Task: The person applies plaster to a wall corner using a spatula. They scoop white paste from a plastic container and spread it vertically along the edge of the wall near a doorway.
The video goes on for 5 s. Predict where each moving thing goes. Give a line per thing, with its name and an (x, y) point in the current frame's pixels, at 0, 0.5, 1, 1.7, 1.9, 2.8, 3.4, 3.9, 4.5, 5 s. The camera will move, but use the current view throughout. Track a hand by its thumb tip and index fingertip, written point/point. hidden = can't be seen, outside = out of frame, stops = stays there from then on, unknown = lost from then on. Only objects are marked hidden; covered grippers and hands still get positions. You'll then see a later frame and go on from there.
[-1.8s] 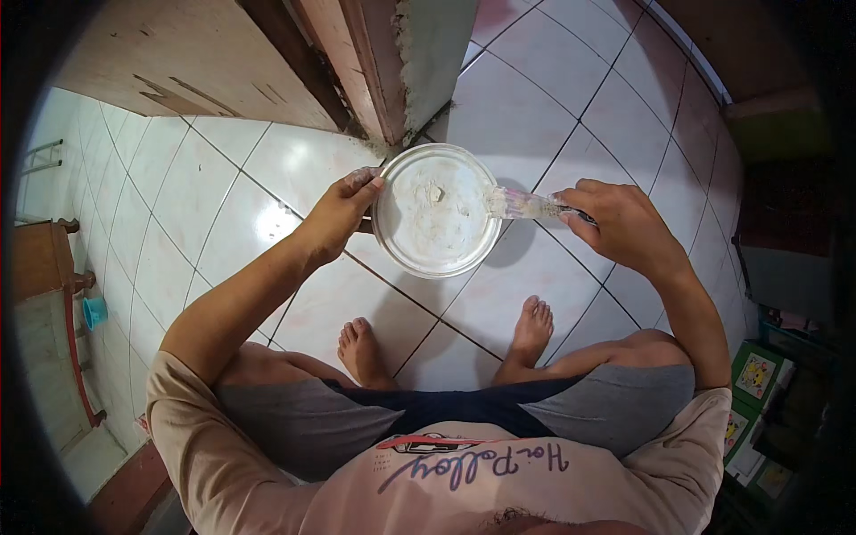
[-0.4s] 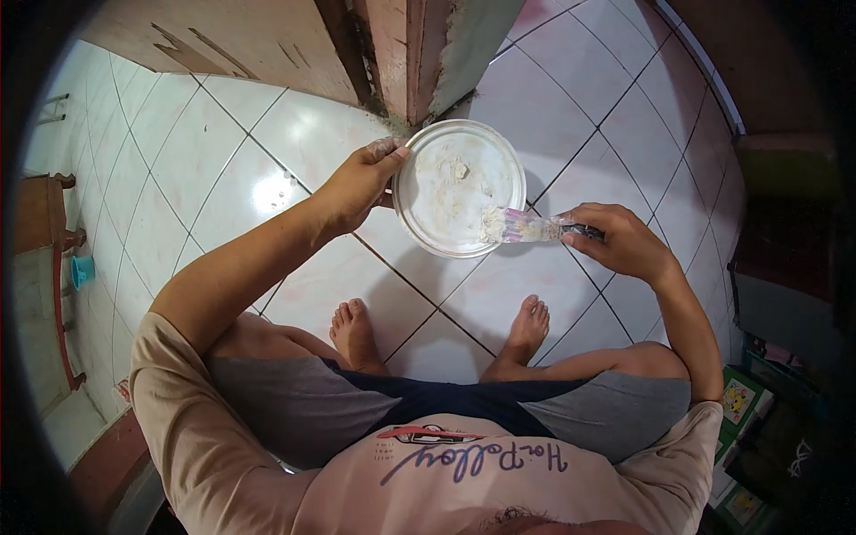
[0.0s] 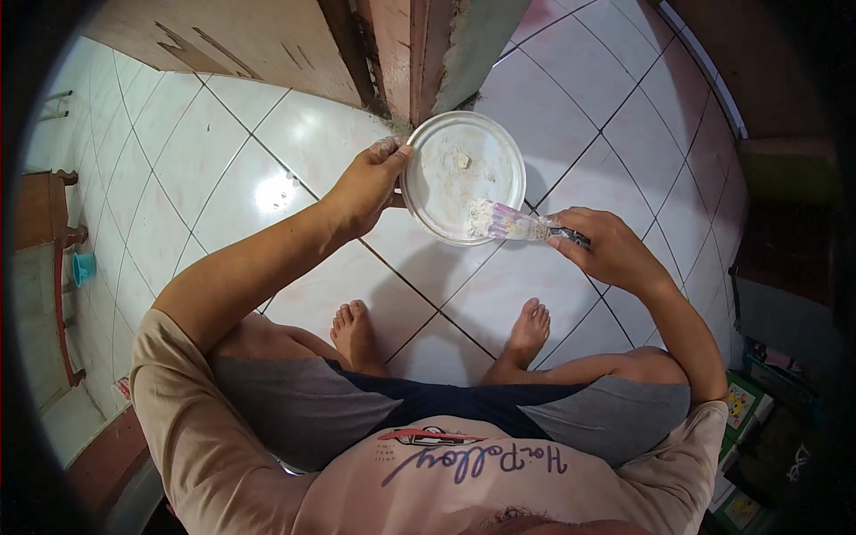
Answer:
round white plastic lid: (463, 178) (472, 162) (481, 170) (480, 188) (482, 191) (473, 189) (471, 192) (472, 191) (472, 192) (479, 181)
putty knife with black handle: (534, 229) (521, 219) (516, 211) (568, 89) (571, 71) (554, 40) (583, 6) (572, 12) (583, 8) (583, 144)
left hand: (412, 143)/(418, 146) (413, 137)/(425, 140) (426, 146)/(437, 145) (428, 155)/(442, 154) (433, 156)/(446, 155) (423, 156)/(435, 155) (424, 158)/(435, 159) (424, 156)/(434, 157) (422, 156)/(436, 158) (424, 147)/(437, 148)
right hand: (557, 244)/(555, 226) (538, 238)/(537, 222) (531, 231)/(530, 215) (599, 134)/(605, 121) (602, 97)/(602, 78) (589, 56)/(586, 44) (625, 21)/(623, 5) (610, 24)/(613, 12) (623, 24)/(625, 13) (623, 164)/(618, 139)

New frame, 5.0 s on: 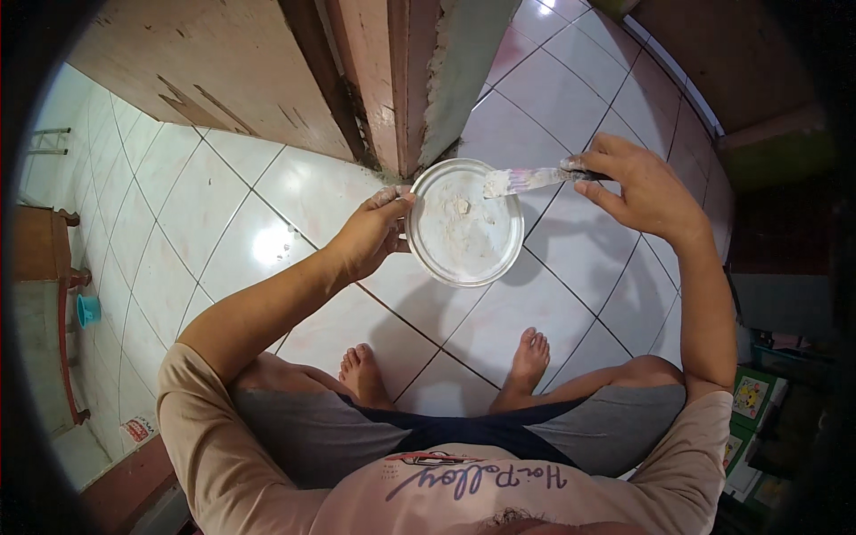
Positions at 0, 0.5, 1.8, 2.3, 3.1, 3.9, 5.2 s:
round white plastic lid: (464, 222) (467, 226) (467, 282) (469, 284) (458, 249) (470, 227) (444, 284)
putty knife with black handle: (551, 177) (557, 195) (502, 196) (473, 249) (545, 228) (515, 249) (494, 186)
left hand: (413, 196)/(424, 196) (411, 190)/(428, 195) (446, 221)/(457, 231) (446, 221)/(456, 235) (420, 191)/(434, 204) (421, 191)/(433, 197) (416, 241)/(422, 249)
right hand: (589, 188)/(583, 166) (588, 208)/(579, 186) (534, 189)/(513, 181) (506, 238)/(481, 233) (581, 226)/(561, 211) (545, 262)/(531, 241) (513, 195)/(517, 183)

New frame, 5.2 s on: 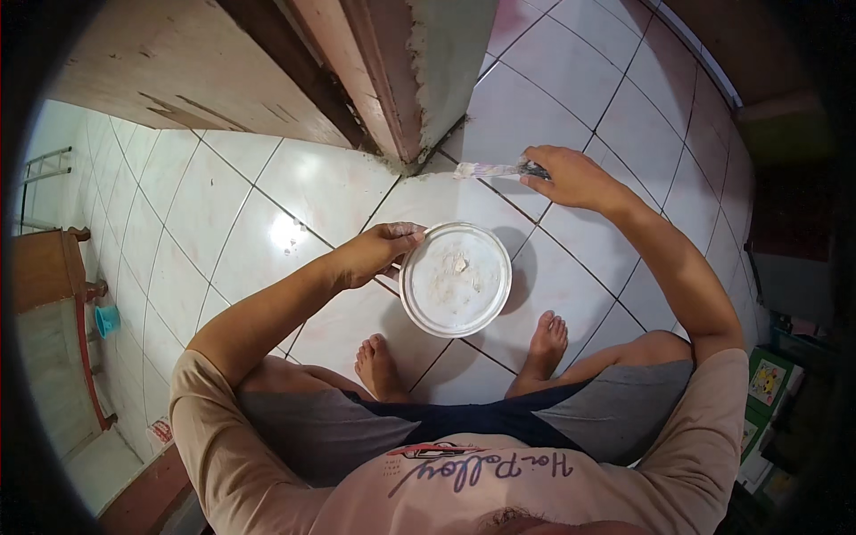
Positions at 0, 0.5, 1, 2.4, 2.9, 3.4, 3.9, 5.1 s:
round white plastic lid: (455, 278) (463, 286) (460, 288) (504, 256) (512, 253) stops
putty knife with black handle: (506, 170) (519, 177) (519, 181) (558, 170) (566, 169) (567, 167) (561, 163) (561, 163)
left hand: (423, 235)/(431, 241) (441, 239)/(448, 245) (446, 240)/(451, 248) (414, 207)/(407, 201) (407, 188)/(406, 164) (410, 187)/(411, 164) (424, 190)/(417, 172) (411, 174)/(406, 158)
right hand: (527, 180)/(531, 166) (540, 189)/(545, 172) (537, 194)/(544, 180) (550, 221)/(554, 219) (555, 218)/(559, 214) stops

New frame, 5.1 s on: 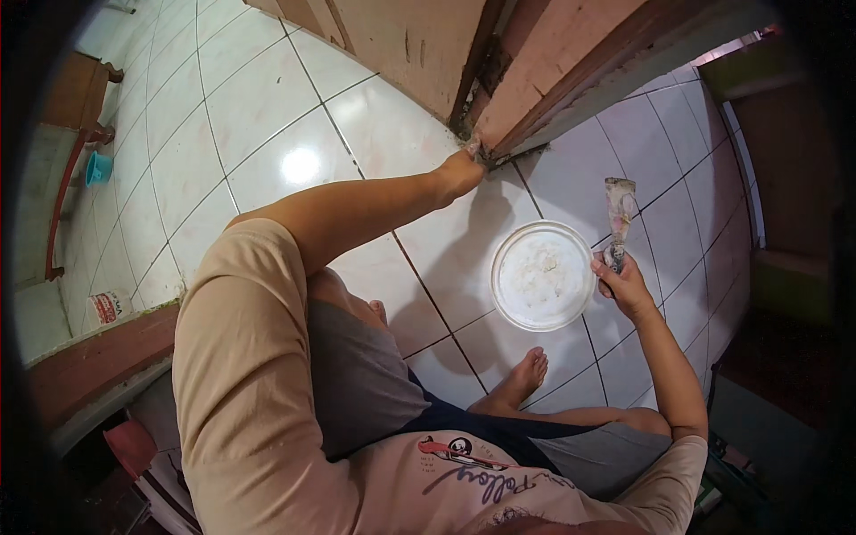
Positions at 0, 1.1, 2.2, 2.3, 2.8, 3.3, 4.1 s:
round white plastic lid: (543, 276) (511, 258) (504, 263) (505, 265) (550, 315) (541, 312) (541, 311)
putty knife with black handle: (619, 225) (592, 203) (602, 160) (603, 159) (570, 142) stops
left hand: (486, 169)/(483, 153) (492, 202)/(497, 218) (489, 204)/(488, 222) (489, 204)/(487, 222) (525, 245)/(517, 260) (516, 245)/(510, 257) (513, 244)/(505, 254)
right hand: (593, 263)/(596, 261) (573, 245)/(576, 246) (625, 172)/(624, 163) (623, 169)/(622, 162) (594, 146)/(600, 149) (585, 138)/(590, 135) (600, 145)/(605, 143)

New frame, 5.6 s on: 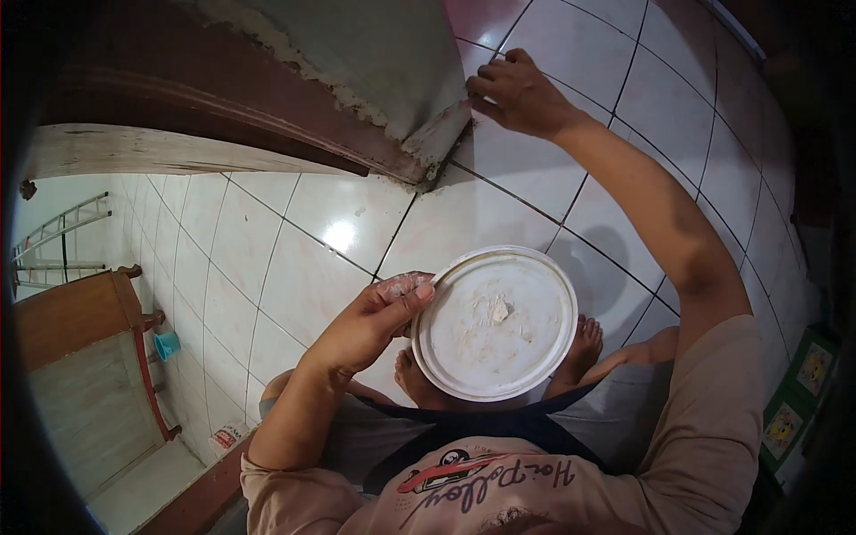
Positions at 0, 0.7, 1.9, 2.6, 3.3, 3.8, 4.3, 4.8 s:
round white plastic lid: (494, 322) (487, 322) (481, 238) (483, 233) (468, 221) (476, 222) (489, 237) (506, 265)
putty knife with black handle: (456, 116) (458, 127) (547, 167) (558, 151) (557, 207) (542, 169) (545, 177) (559, 182)
left hand: (424, 287)/(441, 287) (416, 287)/(435, 287) (409, 220)/(430, 223) (407, 217)/(427, 218) (393, 216)/(415, 211) (400, 220)/(423, 215) (410, 227)/(434, 226) (435, 242)/(455, 245)
right hand: (476, 101)/(481, 92) (479, 112)/(485, 103) (570, 155)/(585, 138) (582, 144)/(599, 127) (577, 198)/(601, 184) (568, 167)/(591, 158) (570, 170)/(588, 156) (581, 174)/(604, 159)

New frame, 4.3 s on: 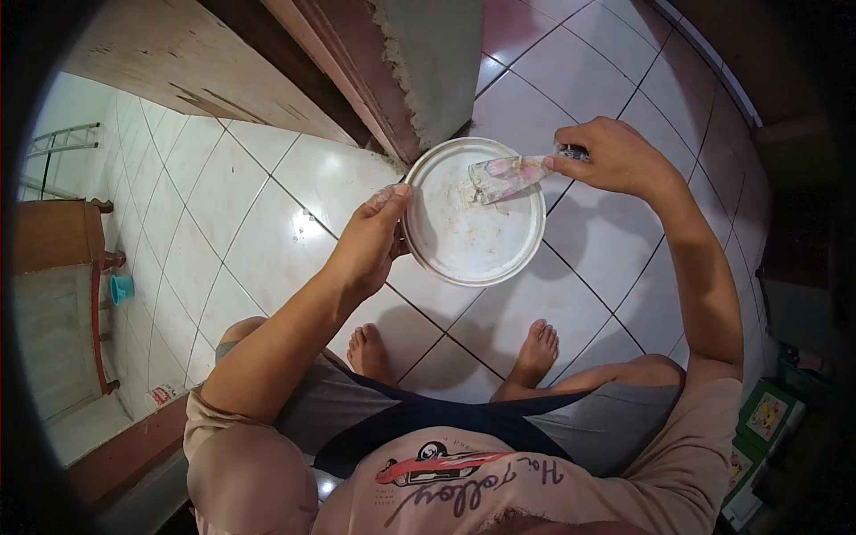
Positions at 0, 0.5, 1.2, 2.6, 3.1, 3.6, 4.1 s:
round white plastic lid: (473, 211) (483, 242) (479, 273) (456, 270) (457, 270) (454, 268) (446, 256)
putty knife with black handle: (532, 169) (544, 176) (508, 145) (452, 117) (460, 117) (452, 130) (469, 125)
left hand: (405, 186)/(424, 193) (422, 208)/(438, 216) (427, 232)/(439, 243) (405, 232)/(418, 242) (404, 232)/(414, 242) (400, 231)/(414, 240) (395, 222)/(407, 232)
right hand: (556, 165)/(573, 159) (565, 170)/(586, 164) (528, 154)/(544, 143) (481, 109)/(482, 104) (483, 110)/(487, 102) (472, 132)/(480, 119) (498, 119)/(508, 109)

